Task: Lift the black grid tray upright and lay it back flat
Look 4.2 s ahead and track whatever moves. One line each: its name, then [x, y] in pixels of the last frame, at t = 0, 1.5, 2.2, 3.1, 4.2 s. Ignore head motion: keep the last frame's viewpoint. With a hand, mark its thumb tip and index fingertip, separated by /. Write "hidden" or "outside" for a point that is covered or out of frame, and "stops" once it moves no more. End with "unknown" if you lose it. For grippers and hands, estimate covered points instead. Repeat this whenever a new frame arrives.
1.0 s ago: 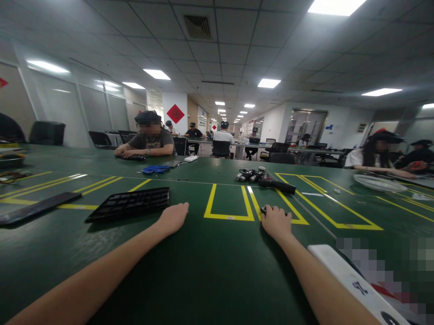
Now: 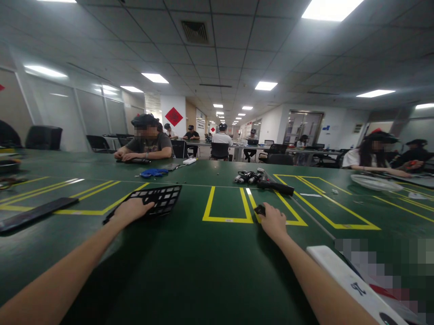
right hand: [260, 214]/[261, 204] [223, 233]/[215, 220] [223, 233]/[216, 222] [224, 232]/[216, 228] unknown

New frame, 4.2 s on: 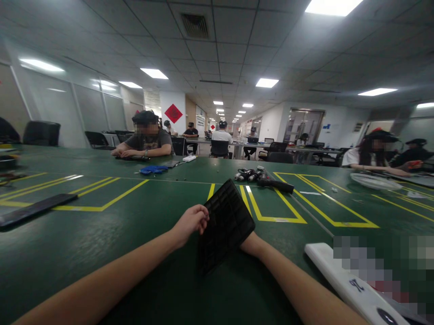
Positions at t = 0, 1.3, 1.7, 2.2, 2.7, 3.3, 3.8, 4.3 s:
black grid tray: [224, 226] hidden [125, 202] [125, 202] [125, 202] [125, 202] [126, 201] [159, 207]

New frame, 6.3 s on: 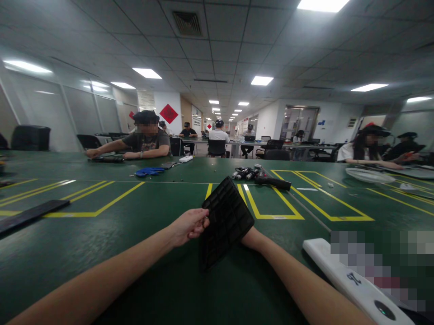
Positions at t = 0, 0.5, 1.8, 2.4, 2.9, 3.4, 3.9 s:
black grid tray: [225, 220] [226, 221] [225, 221] [225, 221] [227, 221] [170, 211] [123, 204]
small black clamp: hidden hidden hidden hidden hidden [267, 208] [276, 210]
left hand: [210, 211]/[207, 216] [218, 208]/[210, 217] [213, 218]/[213, 218] [206, 214]/[208, 213] [216, 226]/[214, 217] unknown

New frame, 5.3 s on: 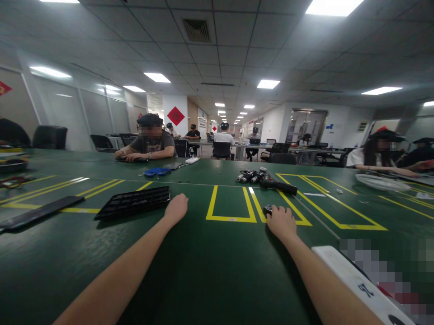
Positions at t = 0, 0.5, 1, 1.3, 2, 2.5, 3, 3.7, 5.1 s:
black grid tray: [135, 201] [136, 201] [159, 192] [228, 200] [237, 221] [237, 221] [238, 222] [237, 222] [233, 221]
small black clamp: [277, 213] [276, 213] [267, 207] hidden hidden hidden hidden hidden hidden
left hand: [185, 198]/[186, 201] [154, 196]/[142, 198] [167, 194]/[156, 201] [220, 203]/[219, 205] [221, 213]/[222, 212] [225, 212]/[218, 217] [222, 224]/[226, 224] [227, 216]/[223, 220] [226, 219]/[225, 210]
right hand: [268, 214]/[273, 210] [269, 214]/[272, 209] [262, 210]/[263, 202] [236, 221]/[234, 207] [236, 224]/[227, 215] [237, 223]/[228, 216] [238, 224]/[230, 220] [240, 223]/[231, 219] [233, 224]/[226, 216]

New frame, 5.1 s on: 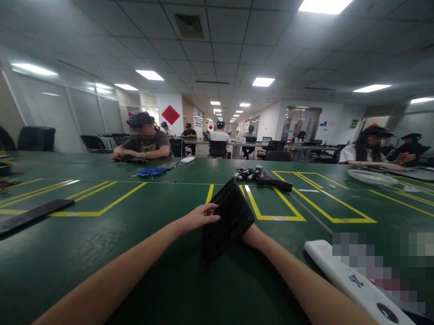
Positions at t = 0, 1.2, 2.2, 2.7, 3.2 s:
black grid tray: [227, 219] [141, 205] [137, 206] [141, 205] hidden
left hand: [220, 218]/[220, 209] [149, 198]/[144, 201] [200, 213]/[197, 215] [153, 192]/[147, 197] unknown
right hand: [227, 222]/[220, 215] [266, 209]/[267, 199] [258, 211]/[260, 204] [259, 211]/[261, 206] [260, 212]/[259, 202]

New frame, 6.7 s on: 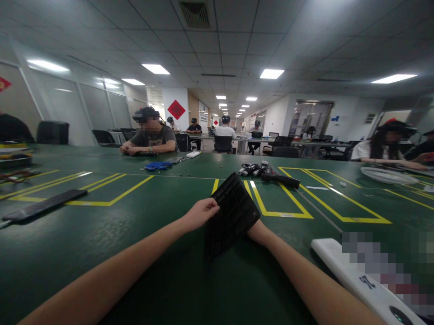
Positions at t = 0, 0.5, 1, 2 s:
black grid tray: [231, 215] [232, 214] [233, 214] [155, 196]
left hand: [220, 209]/[217, 212] [219, 210]/[217, 210] [223, 220]/[220, 208] [192, 198]/[202, 189]

